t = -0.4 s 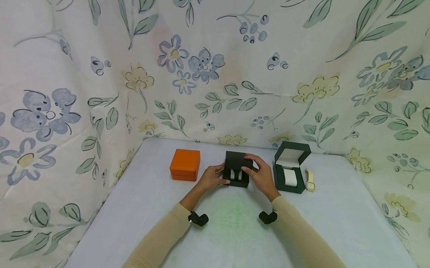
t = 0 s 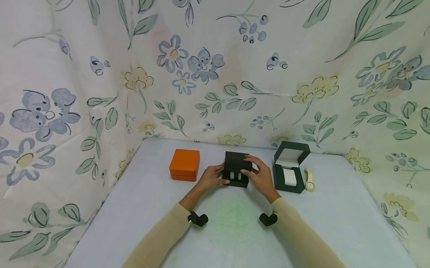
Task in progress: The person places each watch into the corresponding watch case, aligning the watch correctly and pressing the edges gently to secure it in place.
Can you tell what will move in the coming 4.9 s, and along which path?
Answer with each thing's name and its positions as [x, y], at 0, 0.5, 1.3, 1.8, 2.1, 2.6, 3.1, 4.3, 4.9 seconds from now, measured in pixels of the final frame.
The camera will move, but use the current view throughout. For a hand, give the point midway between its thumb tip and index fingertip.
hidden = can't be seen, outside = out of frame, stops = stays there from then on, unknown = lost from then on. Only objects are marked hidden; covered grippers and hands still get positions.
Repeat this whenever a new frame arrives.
left hand: [227, 172] [227, 172] [227, 173] [228, 173] [226, 169] [231, 166] [245, 163] [276, 168] [283, 174]
right hand: [243, 166] [242, 169] [242, 173] [242, 176] [241, 175] [258, 171] [276, 172] [310, 172] [318, 176]

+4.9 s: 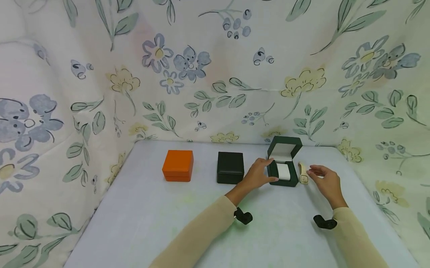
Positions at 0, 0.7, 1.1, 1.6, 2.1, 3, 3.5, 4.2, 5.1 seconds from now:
white watch cushion: [284, 171] [284, 171] [284, 171] [283, 172] [283, 172] [283, 171] [284, 170] [285, 168] [269, 166]
cream and gold watch: [303, 177] [303, 177] [303, 177] [302, 177] [302, 177] [303, 176] [310, 173] [307, 170] [289, 165]
left hand: [276, 169] [278, 168] [280, 169] [282, 171] [282, 173] [281, 173] [283, 171] [285, 167] [268, 165]
right hand: [310, 169] [306, 176] [307, 178] [306, 180] [306, 180] [308, 178] [315, 172] [312, 170] [296, 163]

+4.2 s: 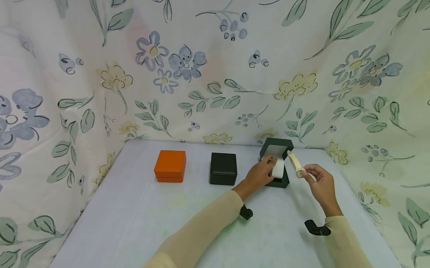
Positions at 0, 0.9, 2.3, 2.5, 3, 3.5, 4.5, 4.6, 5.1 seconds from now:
white watch cushion: [277, 169] [263, 167] [233, 169] [232, 169] [230, 167] [231, 167] [228, 169] stops
cream and gold watch: [299, 171] [283, 166] [246, 164] [243, 166] [238, 167] [239, 166] [234, 169] stops
left hand: [277, 168] [262, 166] [231, 169] [230, 169] [228, 167] [229, 166] [225, 168] stops
right hand: [303, 171] [288, 165] [251, 160] [247, 163] [242, 164] [242, 163] [236, 173] stops

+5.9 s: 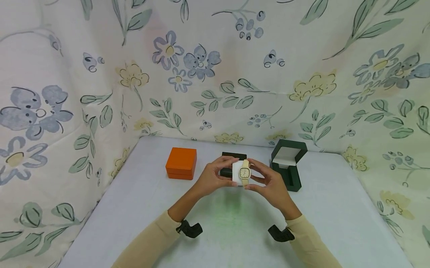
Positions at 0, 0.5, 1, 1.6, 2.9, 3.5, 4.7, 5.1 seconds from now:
white watch cushion: [240, 173] [239, 174] [239, 174] [241, 178] [241, 174] [242, 175] [246, 175] [251, 173]
cream and gold watch: [245, 173] [243, 174] [243, 174] [246, 180] [246, 176] [245, 177] [248, 174] [253, 171]
left hand: [238, 172] [238, 173] [237, 172] [240, 177] [238, 173] [239, 174] [243, 175] [248, 172]
right hand: [247, 174] [247, 175] [247, 175] [251, 170] [249, 177] [246, 175] [248, 174] [256, 176]

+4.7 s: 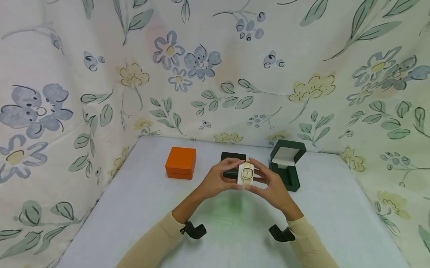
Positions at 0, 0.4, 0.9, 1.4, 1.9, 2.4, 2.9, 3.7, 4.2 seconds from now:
white watch cushion: [245, 175] [251, 173] [262, 173] [268, 172] [274, 172] [279, 170] [283, 170] [287, 171] [286, 172]
cream and gold watch: [247, 173] [253, 171] [264, 170] [270, 169] [277, 169] [281, 167] [285, 167] stops
left hand: [243, 175] [248, 171] [258, 171] [264, 171] [270, 171] [275, 168] [279, 169] [283, 170] [283, 171]
right hand: [248, 174] [255, 176] [266, 175] [273, 174] [278, 173] [283, 171] [287, 171] [291, 171] [290, 173]

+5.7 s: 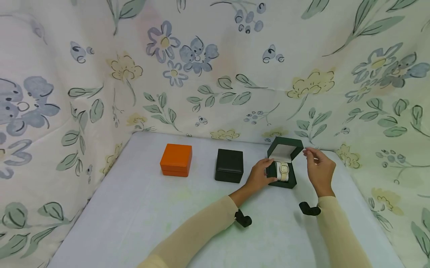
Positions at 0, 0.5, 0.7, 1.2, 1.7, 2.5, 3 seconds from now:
right hand: [309, 149] [301, 138] [299, 138] [295, 141] [295, 147] [296, 156] [296, 162]

